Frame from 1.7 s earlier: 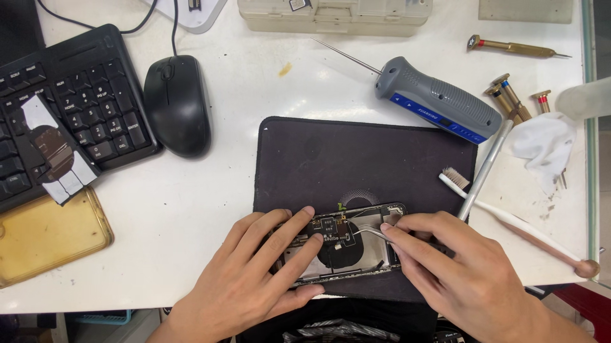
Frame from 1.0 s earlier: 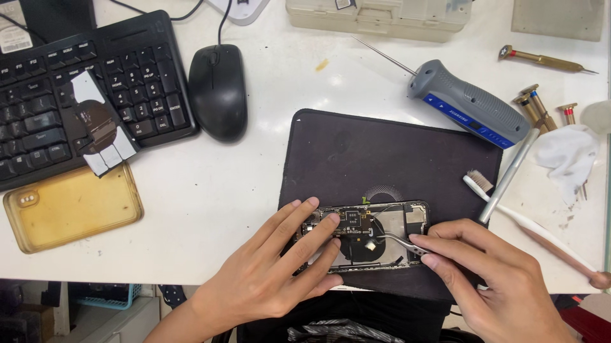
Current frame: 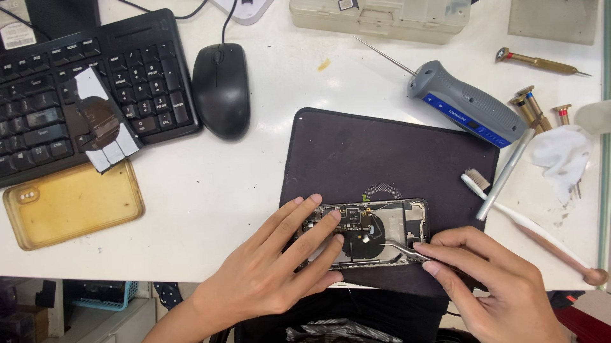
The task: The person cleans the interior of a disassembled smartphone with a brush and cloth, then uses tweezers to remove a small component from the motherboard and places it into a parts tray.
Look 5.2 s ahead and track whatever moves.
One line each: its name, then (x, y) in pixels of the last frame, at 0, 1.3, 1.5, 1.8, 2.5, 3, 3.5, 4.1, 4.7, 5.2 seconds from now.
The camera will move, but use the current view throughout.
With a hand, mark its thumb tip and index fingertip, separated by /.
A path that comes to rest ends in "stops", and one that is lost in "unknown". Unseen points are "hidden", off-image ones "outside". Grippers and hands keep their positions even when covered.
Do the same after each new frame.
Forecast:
curved metal tweezers: (416, 254) (411, 249) (411, 249) (410, 249) (443, 252) (390, 274) (391, 265) (389, 266) (380, 266) (379, 266)
left hand: (342, 280)/(335, 241) (333, 274)/(347, 249) (334, 278)/(348, 248) (338, 279)/(347, 246) (337, 278)/(351, 244) (341, 279)/(353, 231) (339, 282)/(351, 229) (327, 317)/(325, 218) (320, 251)/(322, 208) (314, 248)/(327, 218)
right hand: (430, 271)/(420, 247) (429, 264)/(423, 241) (428, 263)/(422, 240) (429, 263)/(422, 241) (442, 261)/(437, 230) (378, 252)/(382, 224) (376, 242)/(377, 218) (374, 240)/(377, 214) (372, 242)/(370, 223) (375, 239)/(364, 217)

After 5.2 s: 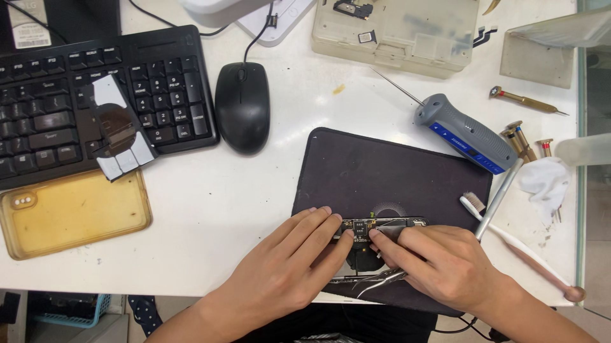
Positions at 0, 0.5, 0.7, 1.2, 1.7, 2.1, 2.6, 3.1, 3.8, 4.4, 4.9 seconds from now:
smartphone motherboard: (357, 229) (357, 228) (356, 228) (351, 229) (347, 230) (347, 230) (347, 230) (350, 230) (344, 229) stops
left hand: (329, 260)/(343, 231) (332, 267)/(345, 230) (334, 267)/(346, 230) (319, 261)/(336, 227) (315, 268)/(329, 239) (319, 269)/(329, 240) (325, 267)/(332, 233) (324, 271)/(333, 233) (316, 307)/(304, 241) (319, 295)/(307, 246) (317, 294)/(304, 249)
right hand: (383, 252)/(375, 230) (380, 246)/(370, 220) (374, 248)/(366, 222) (369, 255)/(363, 221) (373, 257)/(362, 223) (368, 257)/(362, 221) (364, 259)/(362, 226) (362, 262)/(358, 226) (369, 271)/(361, 224) (367, 272)/(359, 227) (369, 275)/(360, 229)

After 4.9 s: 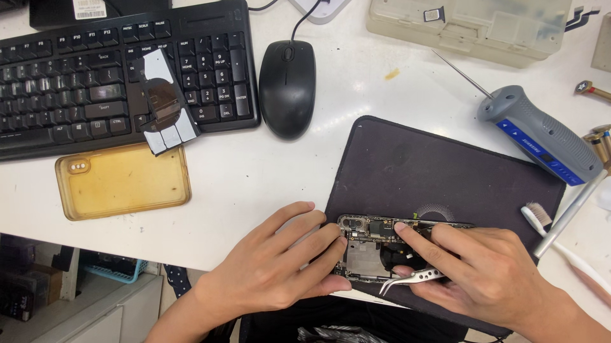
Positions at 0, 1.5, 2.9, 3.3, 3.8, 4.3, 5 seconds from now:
left hand: (348, 292)/(338, 243) (321, 254)/(336, 241) (321, 243)/(334, 232) (320, 246)/(334, 233) (330, 245)/(323, 238) (326, 245)/(332, 236) (349, 260)/(345, 227)

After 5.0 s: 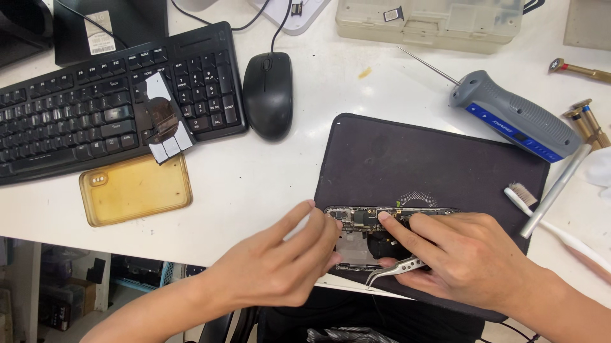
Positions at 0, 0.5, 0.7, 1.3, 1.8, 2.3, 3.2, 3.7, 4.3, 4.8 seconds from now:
curved metal tweezers: (406, 266) (406, 268) (406, 267) (406, 270) (410, 271) (410, 267) (400, 285) (396, 283) stops
left hand: (334, 254)/(329, 223) (346, 266)/(337, 226) (340, 266)/(334, 228) (343, 263)/(341, 231) (348, 258)/(342, 231) (335, 254)/(338, 231) (355, 267)/(345, 238) (357, 271)/(359, 232) (358, 271)/(362, 233) (353, 269)/(350, 241)
right hand: (391, 271)/(384, 216) (396, 278)/(384, 216) (395, 277)/(386, 215) (392, 276)/(386, 218) (387, 275)/(384, 217) (387, 269)/(385, 216) (383, 251)/(375, 230) stops

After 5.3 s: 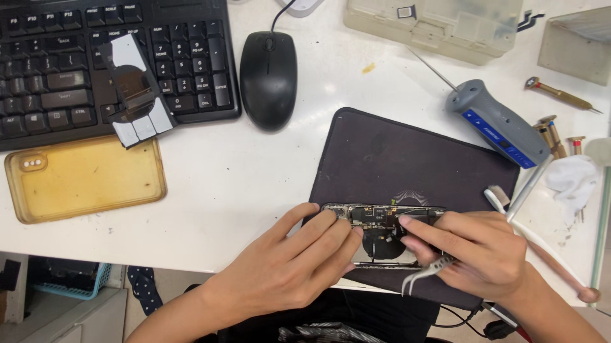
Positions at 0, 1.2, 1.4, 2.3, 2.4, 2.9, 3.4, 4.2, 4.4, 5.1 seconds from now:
curved metal tweezers: (435, 268) (411, 271) (406, 271) (399, 266) (397, 269) (394, 283) (396, 287) (419, 291) (414, 293) (378, 280)
smartphone motherboard: (367, 216) (380, 217) (375, 216) (381, 216) (381, 216) (385, 215) (385, 216) (383, 216) (378, 216) (377, 213)
left hand: (353, 268)/(359, 233) (357, 262)/(377, 224) (367, 264)/(378, 223) (360, 251)/(372, 219) (356, 251)/(371, 218) (363, 254)/(371, 221) (361, 256)/(369, 220) (353, 253)/(374, 222) (353, 261)/(355, 216) (345, 274)/(343, 203)
right hand: (403, 239)/(402, 217) (402, 243)/(400, 226) (407, 246)/(396, 225) (390, 240)/(392, 223) (393, 240)/(393, 224) (398, 254)/(390, 227) (403, 257)/(390, 229) (405, 254)/(404, 231) (401, 255)/(397, 227) (383, 246)/(369, 218)

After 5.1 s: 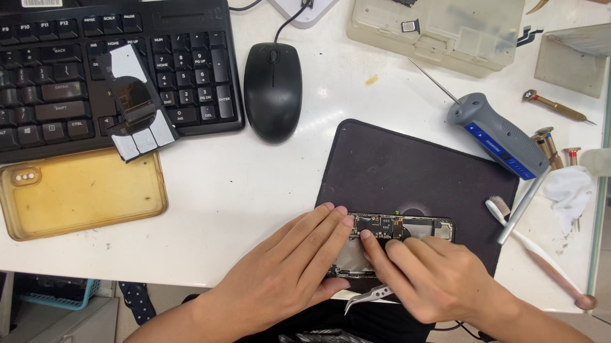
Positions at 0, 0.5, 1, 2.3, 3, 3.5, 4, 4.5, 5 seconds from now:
curved metal tweezers: (379, 293) (384, 298) (393, 282) (496, 278) (425, 282) (420, 276) (411, 280) (409, 281) (410, 273)
left hand: (347, 288)/(344, 217) (343, 288)/(345, 221) (345, 291)/(345, 223) (352, 294)/(359, 227) (352, 291)/(362, 218) stops
right hand: (382, 258)/(369, 231) (381, 262)/(366, 232) (376, 251)/(367, 224) (486, 285)/(496, 265) (424, 294)/(420, 273) (431, 289)/(424, 271) (429, 285)/(429, 274) (430, 287)/(427, 273) (427, 285)/(426, 264)

